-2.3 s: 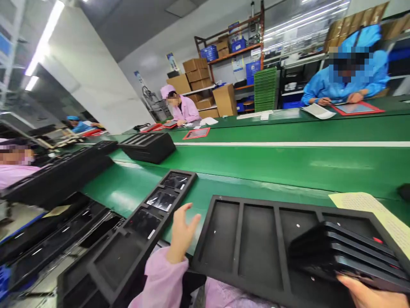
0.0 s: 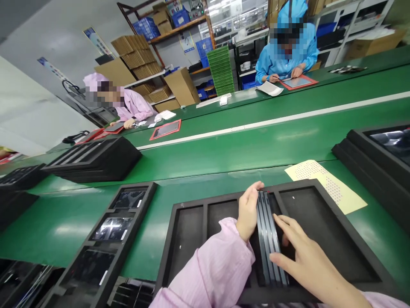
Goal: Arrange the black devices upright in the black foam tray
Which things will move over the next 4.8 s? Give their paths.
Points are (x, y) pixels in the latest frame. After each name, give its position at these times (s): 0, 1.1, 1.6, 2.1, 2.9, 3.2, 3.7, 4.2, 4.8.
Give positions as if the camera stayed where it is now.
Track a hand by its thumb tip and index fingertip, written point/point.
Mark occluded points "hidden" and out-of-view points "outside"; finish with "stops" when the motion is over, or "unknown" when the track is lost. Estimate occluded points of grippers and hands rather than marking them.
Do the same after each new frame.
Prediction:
stack of black phones: (270, 238) (271, 238) (285, 244) (280, 267) (286, 284) (288, 286) (289, 288) (285, 287) (289, 292)
left hand: (256, 185)/(261, 184) (260, 188)/(266, 192) (250, 206)/(268, 206) (280, 281)/(269, 241) (279, 279)/(274, 255) (279, 285)/(274, 257) (279, 288)/(274, 257) (276, 279)/(273, 256) (281, 296)/(274, 258)
right hand: (274, 248)/(269, 215) (288, 237)/(268, 216) (288, 248)/(277, 238) (291, 307)/(281, 252) outside/(288, 268) outside/(289, 270) outside/(288, 273) outside/(291, 274) outside/(290, 275)

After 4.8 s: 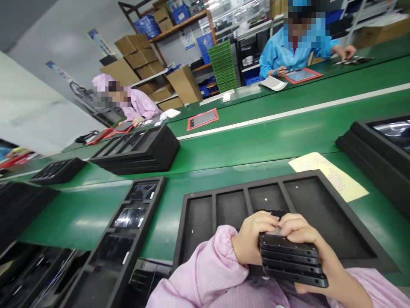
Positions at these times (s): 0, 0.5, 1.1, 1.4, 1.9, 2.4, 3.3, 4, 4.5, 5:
stack of black phones: (290, 257) (298, 261) (272, 222) (273, 224) (271, 218) (269, 222) (272, 222) (270, 242) (283, 267) (264, 257)
black phone: hidden hidden hidden hidden hidden hidden hidden (272, 241) (287, 273) (271, 262)
left hand: (282, 262)/(276, 233) (275, 237)/(288, 239) (256, 208)/(257, 179) (258, 202)/(262, 183) (260, 198)/(259, 183) (262, 195)/(258, 185) (268, 208)/(259, 180) (262, 240)/(256, 207) outside/(281, 254) (263, 281)/(264, 241)
right hand: (301, 297)/(290, 244) (344, 244)/(299, 222) (262, 186)/(260, 183) (269, 190)/(261, 184) (268, 193)/(259, 183) (264, 194)/(260, 185) (268, 206)/(260, 181) (271, 205)/(270, 181) (285, 241)/(271, 248) unknown

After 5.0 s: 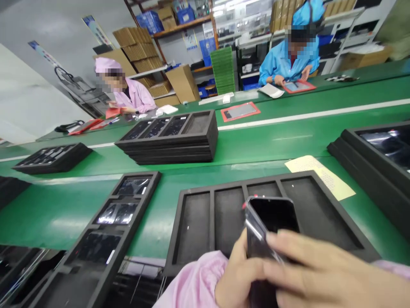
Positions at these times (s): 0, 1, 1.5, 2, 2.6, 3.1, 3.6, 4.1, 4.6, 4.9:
stack of black phones: (270, 244) (262, 244) (282, 246) (266, 249) (257, 237) (243, 228) (259, 242) (262, 244) (248, 232) (243, 223)
black phone: (277, 248) (321, 209) (315, 206) (309, 203) stops
black phone: hidden (263, 248) (285, 251) (273, 253) (273, 245) (294, 215) (287, 211) (280, 208) (275, 205) (275, 205)
black phone: hidden hidden hidden hidden hidden (248, 228) (264, 246) (268, 248) (255, 242) (256, 239)
left hand: (272, 265)/(268, 230) (261, 241)/(259, 216) (288, 274)/(284, 233) (269, 240)/(266, 219) (249, 217)/(251, 209) (240, 219)/(234, 209) (260, 243)/(255, 217) (265, 248)/(262, 220) (246, 250)/(251, 214) (244, 228)/(245, 209)

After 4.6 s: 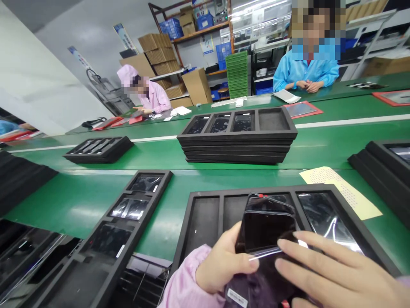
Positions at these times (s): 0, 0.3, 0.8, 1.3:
stack of black phones: (264, 248) (258, 238) (241, 236) (192, 237)
black phone: (272, 261) (274, 259) (264, 246) (251, 223)
left hand: (264, 269)/(267, 229) (260, 244)/(260, 223) (247, 228)/(244, 209) (191, 231)/(189, 221)
right hand: (311, 297)/(291, 294) outside (264, 205)/(269, 211) (250, 223)/(248, 202)

